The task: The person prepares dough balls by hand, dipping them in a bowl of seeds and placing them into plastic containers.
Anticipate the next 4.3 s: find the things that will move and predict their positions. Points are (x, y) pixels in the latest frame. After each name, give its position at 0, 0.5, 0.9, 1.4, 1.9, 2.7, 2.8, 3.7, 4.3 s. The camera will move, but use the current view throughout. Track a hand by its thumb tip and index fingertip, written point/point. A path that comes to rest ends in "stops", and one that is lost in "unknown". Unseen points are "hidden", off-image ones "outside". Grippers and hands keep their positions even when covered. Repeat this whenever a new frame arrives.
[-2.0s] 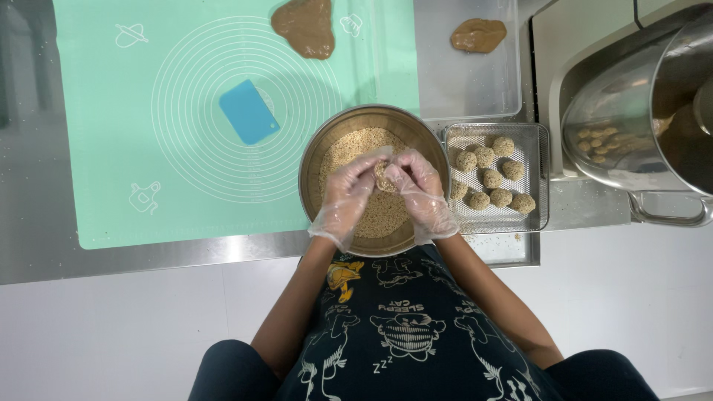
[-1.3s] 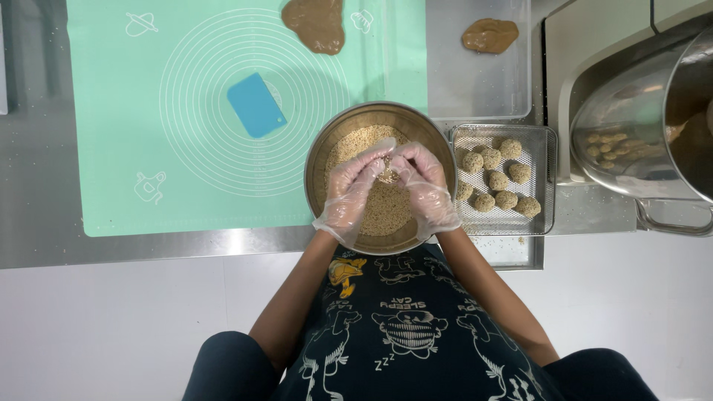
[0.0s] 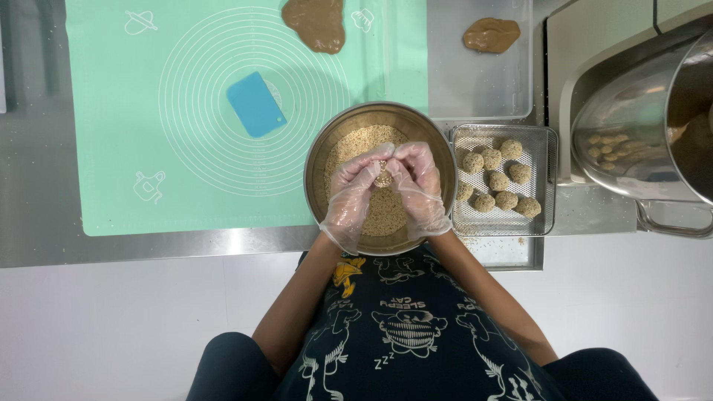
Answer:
steel bowl of sesame seeds: (380, 178) (380, 178) (395, 179) (392, 174) (384, 173) (395, 176) (398, 177) (357, 162) (357, 162)
wire mesh basket: (502, 180) (502, 180) (502, 180) (502, 180) (502, 180) (502, 180) (502, 180) (453, 173) (406, 167)
rectangular metal tray: (501, 214) (501, 214) (501, 214) (501, 214) (501, 214) (501, 214) (501, 214) (448, 206) (404, 196)
sesame-coated dough ball: (383, 175) (383, 176) (379, 193) (393, 154) (394, 165) (396, 185) (397, 189) hidden hidden
left hand: (377, 168)/(384, 152) (382, 160)/(384, 138) (359, 154)/(369, 125) (355, 152)/(364, 132) (357, 153)/(364, 132) (359, 155)/(365, 136) (359, 160)/(361, 135) (411, 210)/(406, 212) (371, 203)/(347, 194)
right hand: (389, 162)/(395, 155) (384, 160)/(382, 154) (368, 203)/(374, 194) (384, 180)/(390, 171) (383, 220)/(367, 198) (397, 194)/(382, 182) (406, 197)/(397, 187) (531, 213)/(495, 166) (448, 194)/(450, 190)

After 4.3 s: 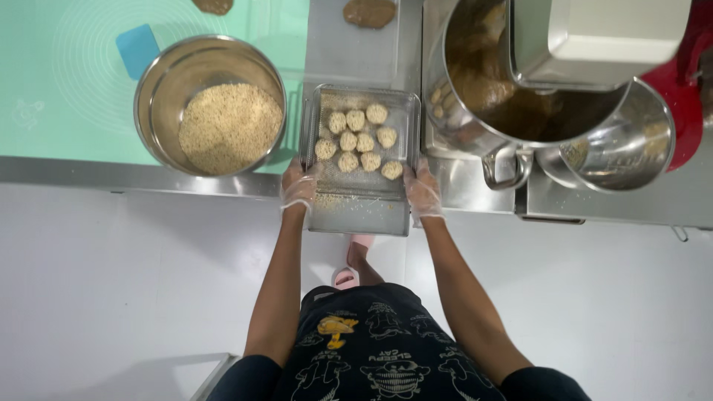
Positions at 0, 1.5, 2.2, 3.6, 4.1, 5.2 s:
wire mesh basket: (360, 141) (334, 111) (264, 93) (208, 136) stops
rectangular metal tray: (359, 173) (332, 141) (270, 121) (214, 162) stops
left hand: (320, 178)/(299, 170) (293, 133)/(290, 134) (237, 119)/(228, 117) outside outside (264, 114)/(273, 105)
right hand: (409, 171)/(414, 168) (382, 151)/(390, 158) (326, 124)/(340, 119) (335, 1)/outside outside (351, 48)/(352, 47)

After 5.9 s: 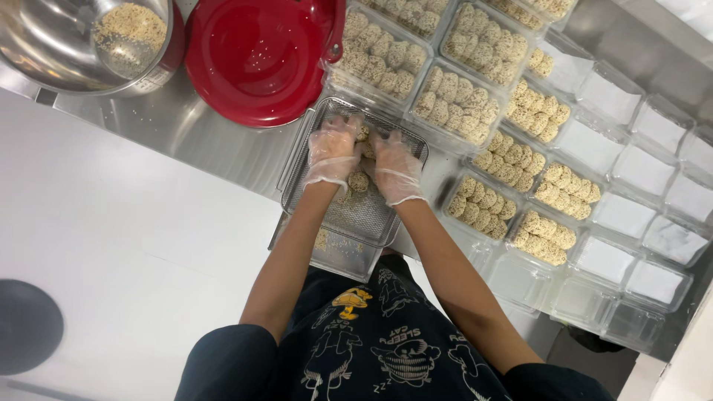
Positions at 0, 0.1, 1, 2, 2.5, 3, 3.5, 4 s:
left hand: (359, 148)/(359, 117) (362, 149)/(361, 126) (524, 52)/(525, 50) (494, 58)/(487, 61) (476, 71)/(469, 65) (542, 83)/(573, 40) (373, 238)/(375, 202) (391, 219)/(406, 203)
right hand: (367, 166)/(374, 125) (366, 168)/(376, 136) (545, 74)/(552, 55) (503, 69)/(511, 73) (491, 76)/(505, 46) (551, 74)/(551, 61) (471, 256)/(465, 245) (431, 237)/(423, 217)

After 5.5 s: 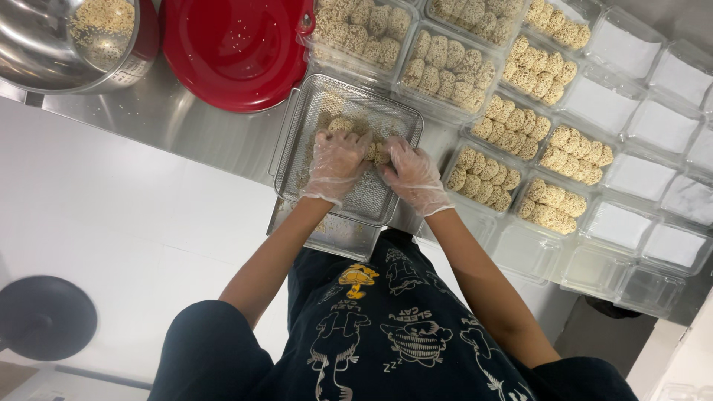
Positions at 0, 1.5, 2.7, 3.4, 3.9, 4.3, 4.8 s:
left hand: (371, 167)/(370, 131) (379, 126)/(395, 95) outside (328, 19)/outside (363, 46)/(349, 21) outside outside
right hand: (381, 169)/(383, 148) (388, 127)/(399, 103) outside (402, 6)/outside (363, 35)/(358, 3) outside outside

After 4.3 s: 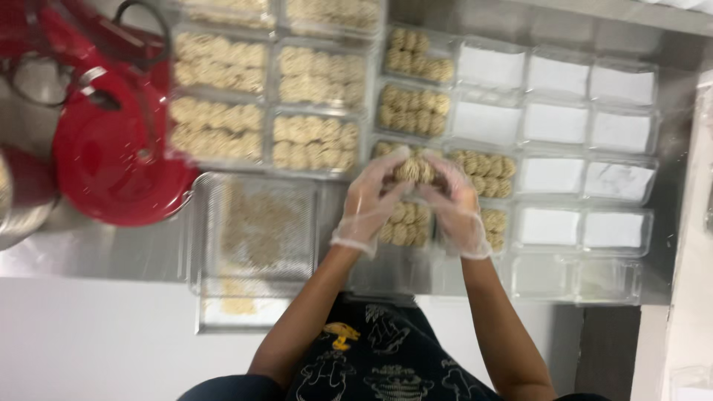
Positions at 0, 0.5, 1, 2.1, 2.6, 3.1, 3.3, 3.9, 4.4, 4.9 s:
wire mesh basket: (254, 234) (254, 234) (254, 234) (254, 234) (254, 234) (254, 234) (254, 234) (254, 234) (254, 234) (703, 304)
rectangular metal tray: (253, 260) (253, 260) (253, 260) (253, 260) (253, 260) (253, 260) (253, 260) (253, 260) (253, 260) outside
left hand: (411, 188)/(407, 155) (467, 13)/(464, 12) outside (508, 45)/(507, 10) (432, 274)/(439, 285) (417, 321)/(426, 342) (388, 370)/(404, 391) (397, 360)/(388, 374) (388, 361)/(385, 360) (451, 352)/(440, 347)
right hand: (420, 190)/(424, 156) (474, 22)/(478, 19) outside (541, 21)/outside (526, 244)/(522, 257) (460, 310)/(479, 317) (460, 315)/(471, 317) (526, 315)/(526, 316) (601, 324)/(593, 316) (682, 359)/(685, 374)

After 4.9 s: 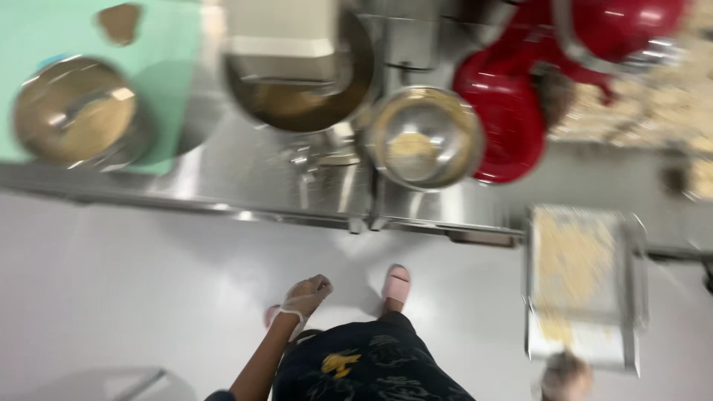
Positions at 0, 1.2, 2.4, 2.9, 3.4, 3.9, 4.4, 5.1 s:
wire mesh basket: (583, 265) (460, 145) (487, 31) stops
rectangular metal tray: (580, 295) (469, 172) (495, 64) stops
large piece of brown dough: (119, 22) (119, 22) (218, 49) (198, 21) (238, 70) (249, 76) (264, 57) (260, 93)
left hand: (330, 290)/(326, 290) (287, 217)/(288, 214) (267, 130)/(271, 130) (241, 89)/(240, 66) (255, 120)/(259, 96) (264, 108)/(260, 91) (260, 31)/(255, 20) (225, 71)/(227, 66)
right hand: (547, 308)/(547, 321) (481, 221)/(482, 213) (291, 111)/(287, 95) (263, 96)/(271, 75) (266, 127)/(270, 99) (256, 107)/(260, 84) (278, 3)/outside (279, 105)/(290, 84)

